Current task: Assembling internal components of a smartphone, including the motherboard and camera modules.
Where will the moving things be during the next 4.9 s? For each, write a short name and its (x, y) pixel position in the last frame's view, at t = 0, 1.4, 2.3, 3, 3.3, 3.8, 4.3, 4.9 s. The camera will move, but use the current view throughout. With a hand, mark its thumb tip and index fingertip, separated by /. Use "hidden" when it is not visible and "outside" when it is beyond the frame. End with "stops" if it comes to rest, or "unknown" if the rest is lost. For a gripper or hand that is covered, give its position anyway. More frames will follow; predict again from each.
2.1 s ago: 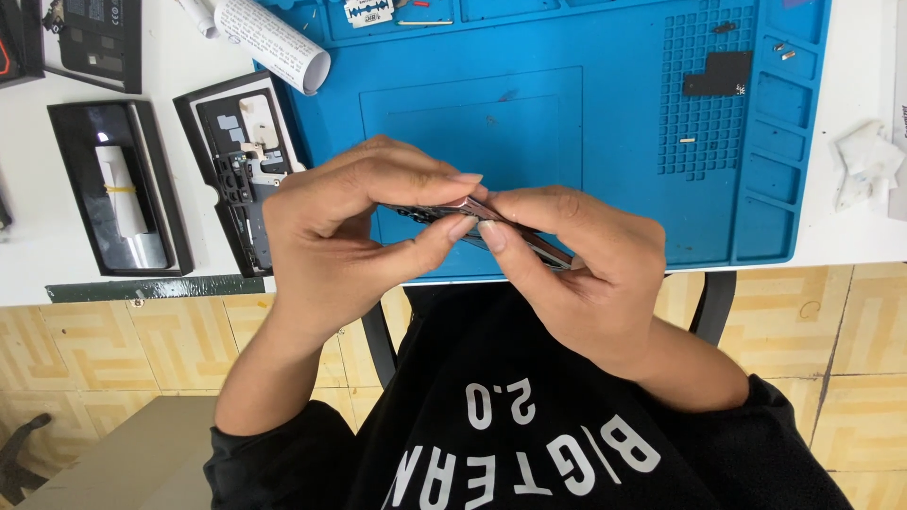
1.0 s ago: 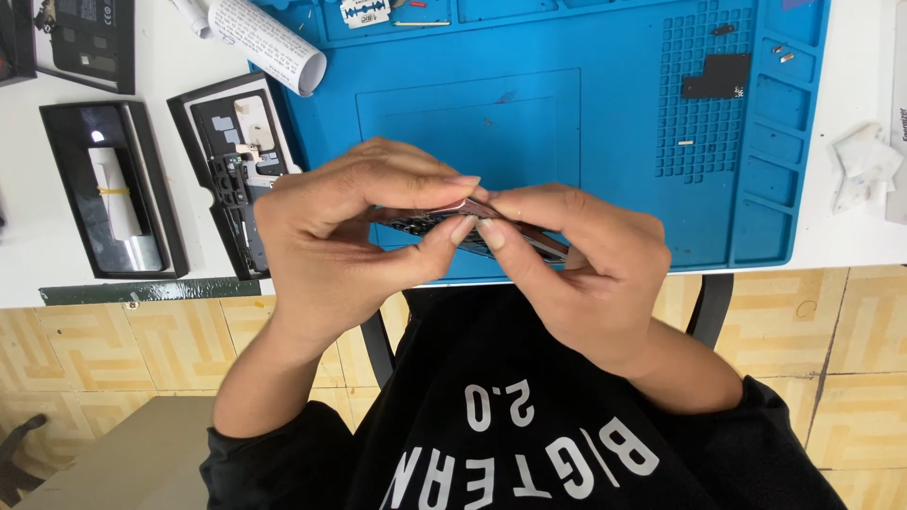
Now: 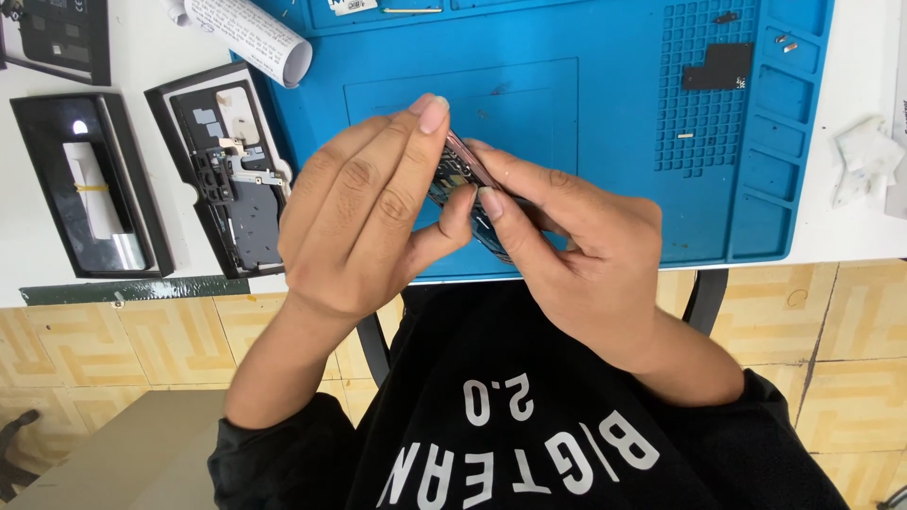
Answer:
open smartphone with pink frame and exposed internals: (468, 195) (475, 161) (488, 147) (499, 143) (504, 134) (504, 129) (509, 126) (518, 124)
left hand: (469, 183)/(439, 116) (468, 137)/(456, 73) (474, 92)/(473, 72) (490, 105)/(475, 81) (493, 85)/(483, 64) (479, 89)/(496, 60) (488, 90)/(504, 54) (505, 83)/(509, 52)
right hand: (490, 193)/(483, 150) (499, 108)/(482, 75) (504, 102)/(497, 75) (509, 91)/(499, 71) (517, 83)/(509, 72) (521, 81)/(509, 67) (537, 100)/(525, 70) (542, 108)/(532, 77)

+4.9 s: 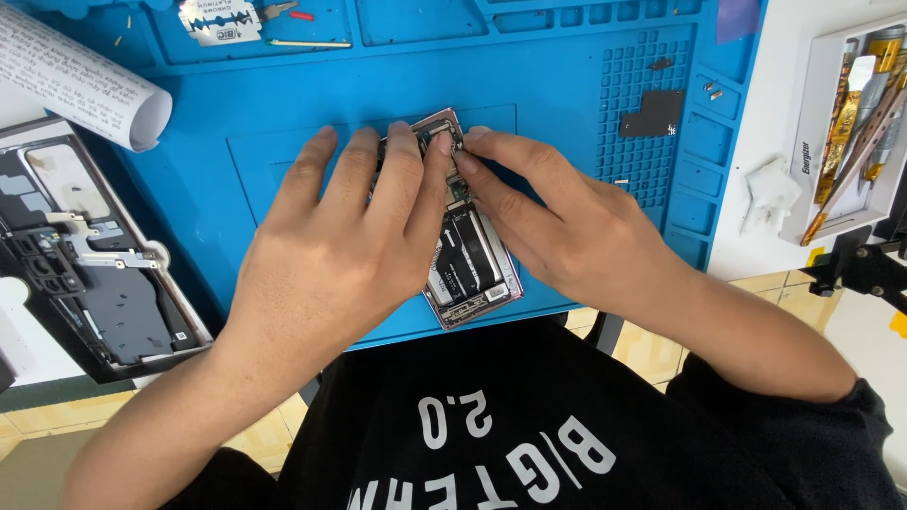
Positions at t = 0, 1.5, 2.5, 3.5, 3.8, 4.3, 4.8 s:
open smartphone with pink frame and exposed internals: (452, 218) (455, 234) (467, 228) (459, 229) (472, 222) (486, 187) (484, 182)
left hand: (434, 170)/(435, 134) (437, 170)/(420, 137) (446, 166)/(440, 132) (436, 187)/(441, 128) (446, 174)/(454, 131) (452, 160)/(476, 119) (467, 176)/(473, 118)
right hand: (478, 195)/(464, 161) (488, 197)/(457, 180) (491, 176)/(473, 159) (478, 166)/(459, 157) (504, 201)/(492, 171) (501, 192)/(496, 165) (500, 186)/(494, 160)

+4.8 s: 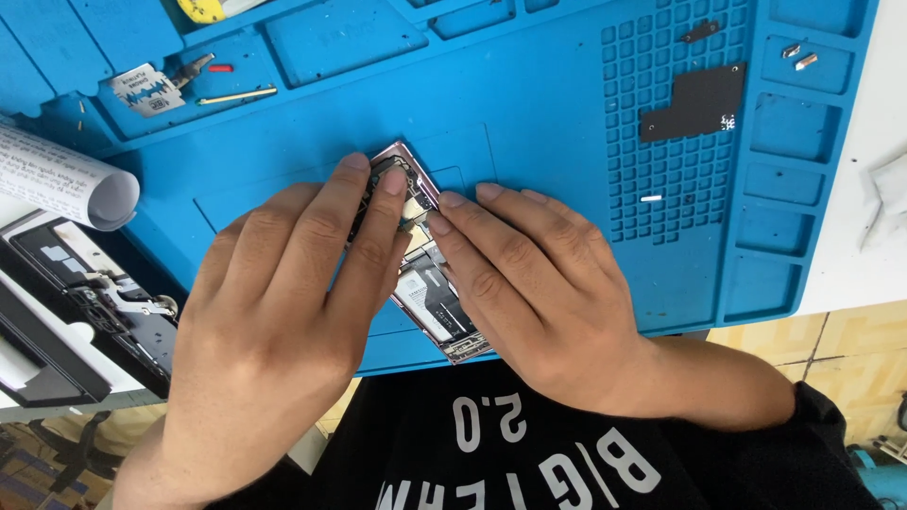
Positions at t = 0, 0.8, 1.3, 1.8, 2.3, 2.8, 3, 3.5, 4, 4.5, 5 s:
open smartphone with pink frame and exposed internals: (424, 249) (393, 260) (392, 261) (400, 255) (399, 255) (390, 262) (383, 269) (387, 272) (371, 282) (353, 297) (360, 294)
left hand: (408, 239)/(400, 173) (375, 236)/(384, 172) (358, 232)/(375, 170) (360, 226)/(384, 168) (374, 230)/(395, 176) (381, 242)/(387, 186) (360, 192)/(365, 144) (395, 152)/(372, 158) (376, 149)/(363, 166) (281, 205)/(300, 196) (293, 197)/(311, 200)
right hand: (447, 251)/(433, 222) (424, 255)/(405, 212) (410, 234)/(397, 202) (418, 239)/(403, 197) (417, 231)/(404, 196) (414, 234)/(401, 203) (414, 233)/(397, 208) (407, 241)/(393, 215) (389, 262)/(370, 225) (380, 269)/(317, 232) (383, 257)/(323, 231)

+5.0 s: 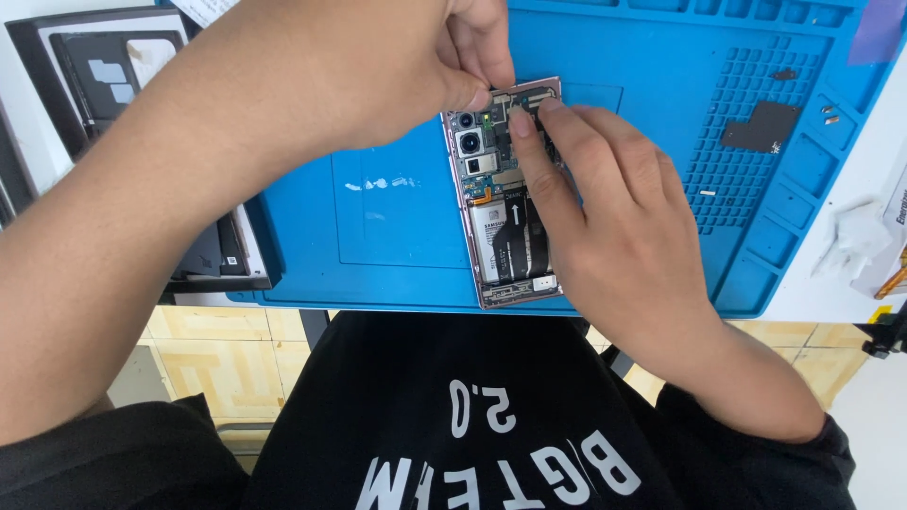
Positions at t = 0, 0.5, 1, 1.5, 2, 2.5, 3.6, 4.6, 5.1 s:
open smartphone with pink frame and exposed internals: (507, 194) (514, 195) (524, 203) (537, 215) (586, 413) (580, 422) (585, 400) (583, 349) (593, 322)
left hand: (484, 84)/(495, 93) (519, 97)/(497, 103) (548, 105)/(535, 102) (573, 128)/(573, 118) (609, 429)/(644, 396) (610, 442)/(627, 424) (610, 413)/(617, 380) (625, 341)/(654, 297) (616, 355)/(602, 147)
right hand: (540, 165)/(521, 117) (553, 168)/(536, 128) (559, 207)/(570, 149) (476, 252)/(613, 210) (603, 394)/(618, 354) (591, 403)/(611, 379) (589, 385)/(612, 358) (606, 314)/(624, 285) (628, 255)/(656, 238)

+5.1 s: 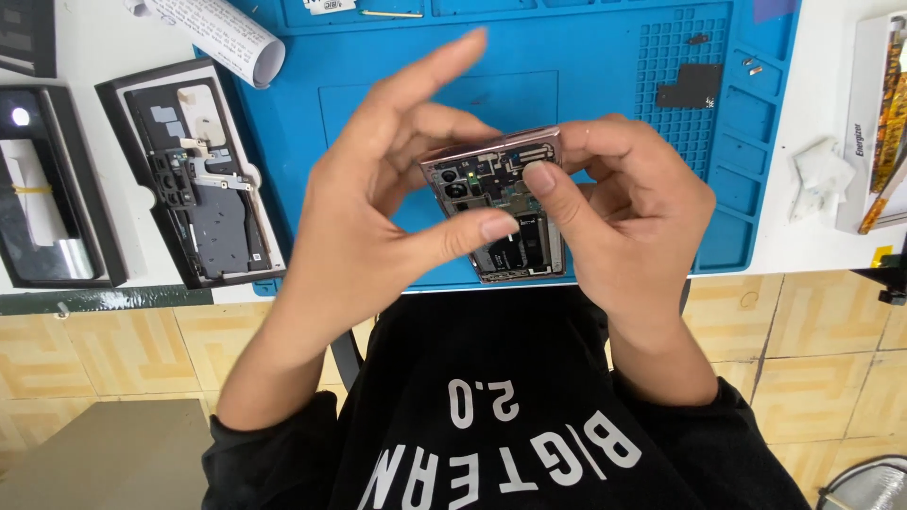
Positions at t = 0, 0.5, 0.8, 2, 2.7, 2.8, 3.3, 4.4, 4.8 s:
open smartphone with pink frame and exposed internals: (507, 210) (536, 221) (540, 225) (535, 216) (529, 217) (528, 220) (522, 218) (492, 208) (493, 222)
left hand: (516, 219)/(464, 56) (535, 214)/(524, 178) (541, 219)/(526, 180) (531, 204)/(520, 176) (529, 200)/(522, 166) (534, 210)/(521, 166) (521, 207)/(518, 172) (509, 231)/(459, 145) (494, 236)/(432, 120)
right hand: (535, 162)/(553, 145) (572, 186)/(605, 171) (564, 188)/(581, 148) (544, 159)/(576, 154) (541, 158)/(572, 159) (538, 162)/(571, 165) (529, 170)/(564, 174) (508, 144)/(533, 160) (502, 174)/(530, 191)

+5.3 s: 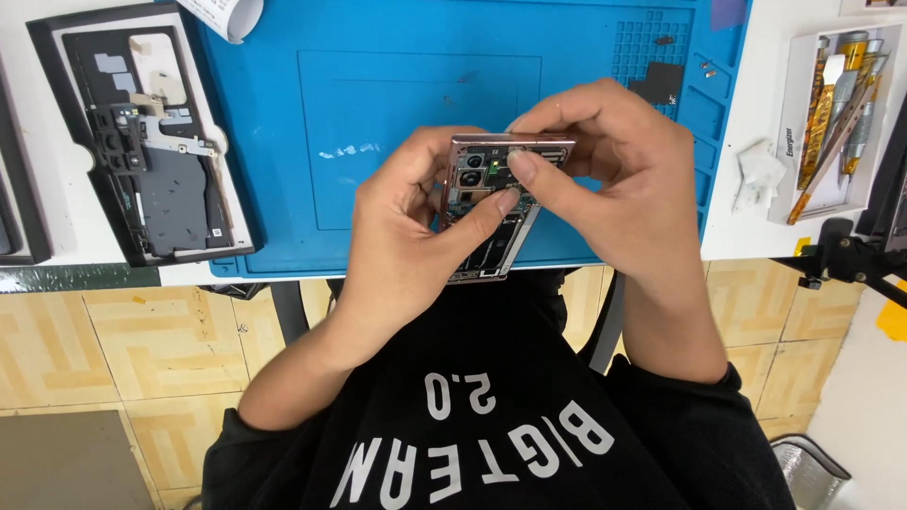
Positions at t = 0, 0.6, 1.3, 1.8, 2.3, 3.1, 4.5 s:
open smartphone with pink frame and exposed internals: (492, 213) (463, 164) (446, 152) stops
left hand: (514, 197)/(491, 142) (496, 128)/(436, 32) (474, 118)/(420, 1) (409, 18)/(411, 3) (417, 43)/(411, 37) (420, 38)/(407, 40) (431, 63)/(430, 59)
right hand: (513, 156)/(526, 122) (504, 76)/(502, 47) (684, 146)/(692, 132) (513, 80)/(503, 28) (498, 83)/(478, 47) (496, 105)/(479, 52) (524, 140)/(525, 81)

